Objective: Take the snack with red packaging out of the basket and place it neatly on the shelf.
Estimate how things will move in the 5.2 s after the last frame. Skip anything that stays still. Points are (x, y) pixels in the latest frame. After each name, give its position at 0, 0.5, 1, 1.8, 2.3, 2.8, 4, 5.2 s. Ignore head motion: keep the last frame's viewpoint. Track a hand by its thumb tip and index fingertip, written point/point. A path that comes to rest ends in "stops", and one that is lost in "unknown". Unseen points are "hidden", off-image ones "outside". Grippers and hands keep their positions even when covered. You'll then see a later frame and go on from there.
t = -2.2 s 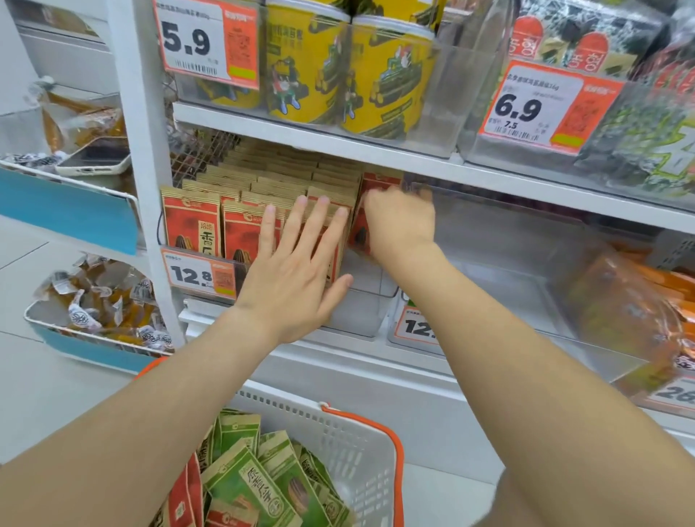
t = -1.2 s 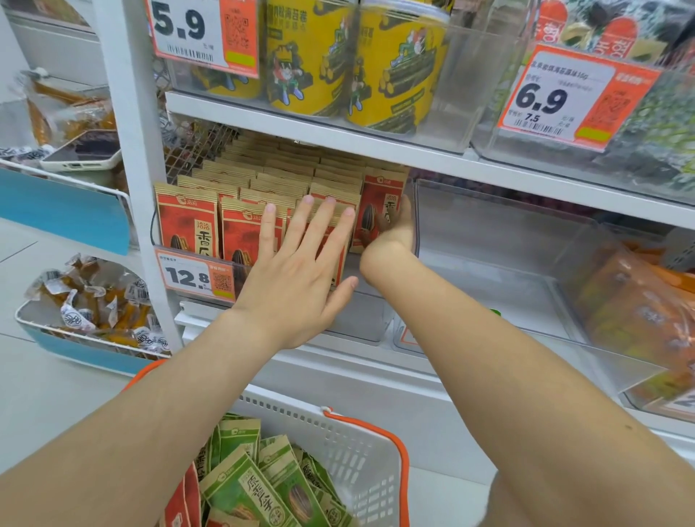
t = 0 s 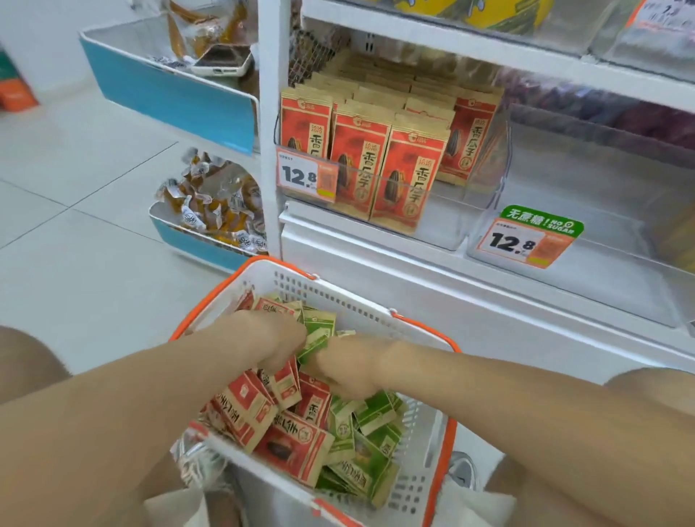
red sunflower seed packet: (293, 447) (287, 446) (359, 345) (434, 235) (475, 163) (501, 151) (452, 169) (455, 147)
right hand: (330, 378)/(333, 379) (323, 443)/(319, 447) (397, 332)/(382, 315) (406, 168)/(410, 176) (535, 88)/(508, 123) (566, 100)/(547, 114) (479, 147)/(504, 120) (498, 143)/(494, 121)

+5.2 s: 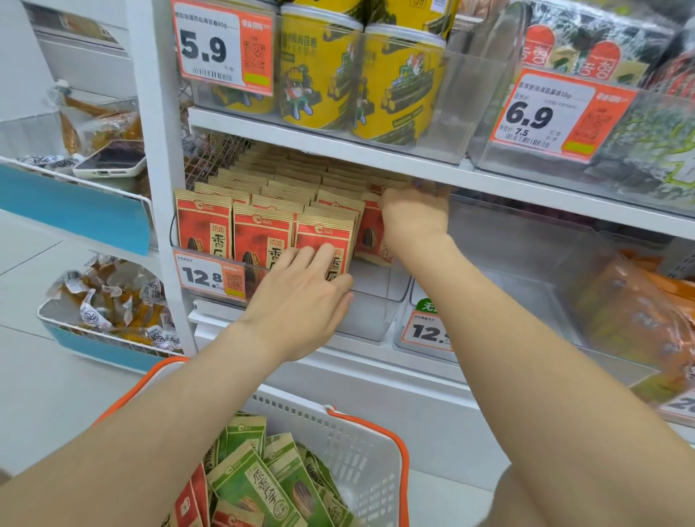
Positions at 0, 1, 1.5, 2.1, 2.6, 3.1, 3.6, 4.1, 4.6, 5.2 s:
red sunflower seed packet: (374, 229) (381, 217) stops
red sunflower seed packet: (236, 517) (236, 517) (236, 517) outside (283, 351) (275, 292) (324, 276) (375, 267) (382, 249) (366, 253)
left hand: (348, 289)/(333, 290) (313, 310)/(327, 283) unknown
right hand: (409, 230)/(402, 209) (375, 260)/(371, 251) (295, 479)/(297, 480) outside (313, 306)/(330, 281) (302, 295)/(297, 289) (360, 240)/(337, 272) (381, 224)/(389, 200) (386, 241)/(386, 217) (375, 249)/(368, 234)

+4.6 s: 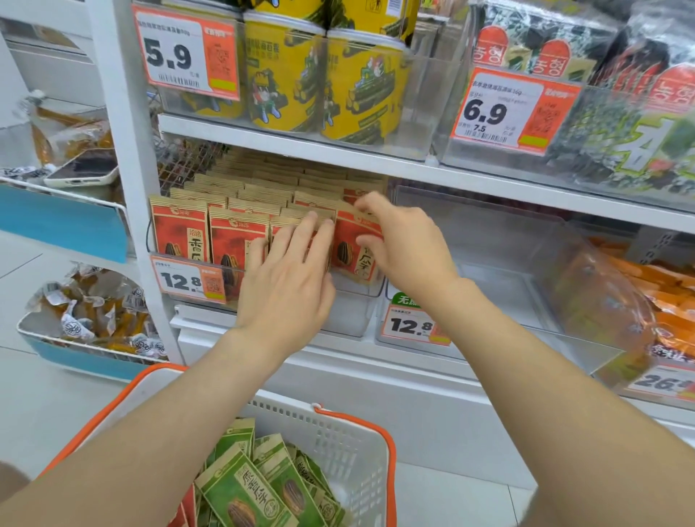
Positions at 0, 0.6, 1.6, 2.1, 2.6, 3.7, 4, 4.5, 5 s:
red sunflower seed packet: (356, 246) (343, 251) (339, 284) (336, 304) stops
red sunflower seed packet: hidden hidden hidden outside (165, 514) (231, 294) (261, 268) (372, 220) (354, 257)
left hand: (323, 275)/(321, 225) (317, 286)/(316, 248) (282, 315)/(282, 303) (146, 495)/(197, 471) (120, 494)/(163, 469) (184, 263)/(239, 280) (226, 230)/(264, 254) (304, 274)/(319, 225) (317, 265)/(323, 202)
right hand: (361, 238)/(360, 215) (353, 247)/(346, 233) (341, 274)/(337, 261) (247, 486)/(246, 487) outside (239, 282)/(259, 287) (272, 253)/(307, 233) (364, 202)/(395, 172) (358, 236)/(357, 225)

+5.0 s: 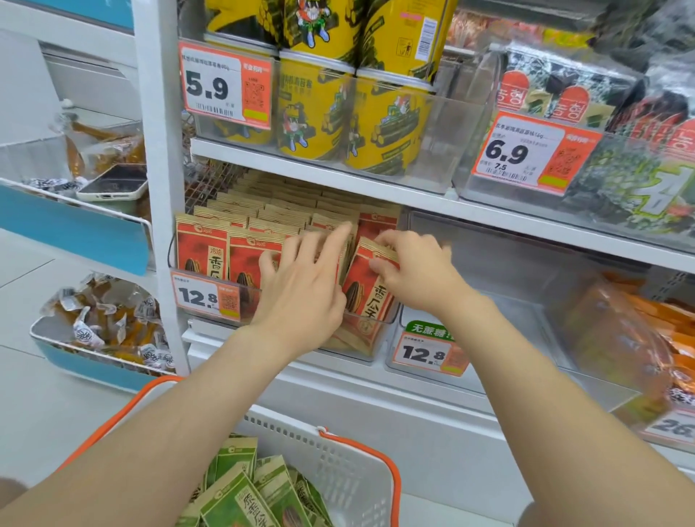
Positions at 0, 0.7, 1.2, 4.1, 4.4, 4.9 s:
red sunflower seed packet: (369, 283) (365, 291) (363, 285) (371, 264) stops
red sunflower seed packet: hidden hidden hidden outside (227, 413) (257, 319)
left hand: (333, 289)/(342, 228) (333, 292)/(328, 237) (326, 293)/(325, 232) (193, 515)/(197, 501) (230, 356)/(251, 364) (265, 301)/(275, 301)
right hand: (374, 262)/(373, 250) (341, 312)/(357, 261) (339, 314)/(356, 257) (253, 486)/(261, 500) (260, 369)/(268, 381) (270, 282)/(250, 297)

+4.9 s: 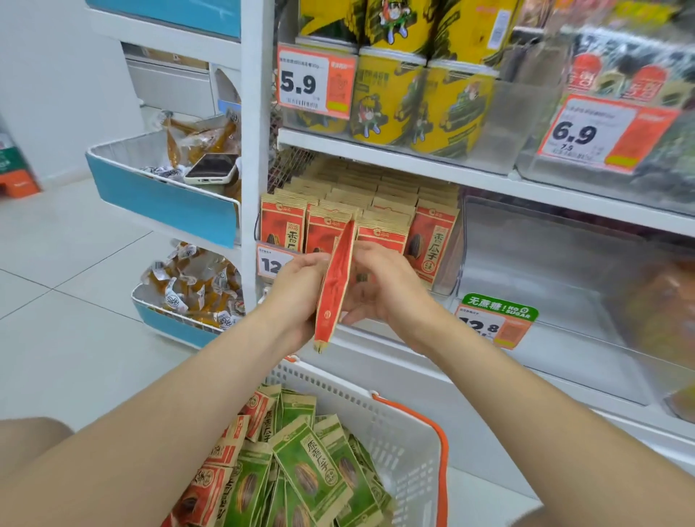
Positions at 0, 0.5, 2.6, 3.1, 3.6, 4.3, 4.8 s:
red sunflower seed packet: (336, 283) (415, 251) hidden (431, 236) stops
red sunflower seed packet: (226, 441) (226, 441) (226, 441) (222, 441) (219, 442) (340, 367) (361, 297)
left hand: (340, 269)/(346, 271) (370, 220)/(400, 256) (341, 309)/(331, 307) unknown
right hand: (350, 250)/(330, 264) (418, 216)/(440, 218) (421, 265)/(417, 236) (301, 386)/(301, 385) (302, 387)/(300, 379) (350, 337)/(356, 342) (399, 250)/(406, 253)

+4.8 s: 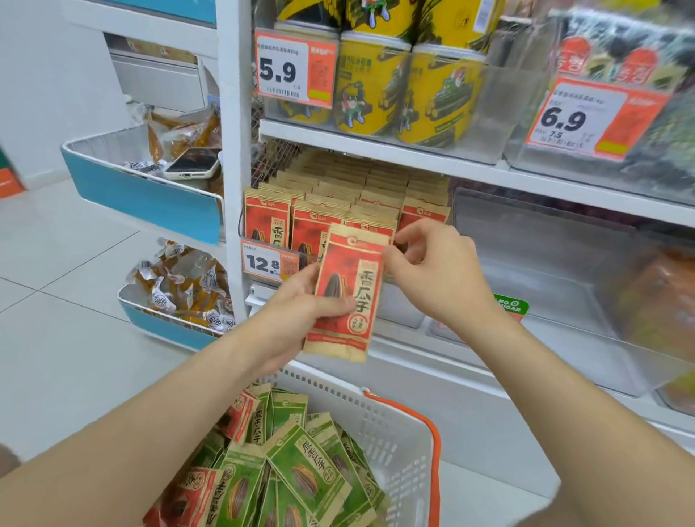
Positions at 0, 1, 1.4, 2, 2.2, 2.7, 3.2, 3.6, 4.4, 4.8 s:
red sunflower seed packet: (347, 293) (364, 237) (408, 241) (416, 254) (415, 247) (418, 244) stops
red sunflower seed packet: (239, 414) (239, 414) (239, 414) (239, 414) (239, 414) (239, 414) hidden hidden (350, 333) (357, 346)
left hand: (354, 303)/(356, 272) (385, 218)/(375, 221) (389, 199)/(404, 216) (373, 274)/(378, 256) (370, 275)/(378, 259) (309, 317)/(298, 323) (233, 419)/(275, 399) (249, 409)/(259, 396) (341, 258)/(348, 291) (377, 275)/(365, 311)
right hand: (385, 244)/(393, 247) (397, 229)/(386, 246) (422, 220)/(412, 211) (425, 240)/(435, 217) (440, 236)/(442, 218) (392, 244)/(398, 238) (356, 274)/(344, 255) (329, 301)/(330, 293) (354, 312)/(363, 300) (353, 330)/(354, 290)

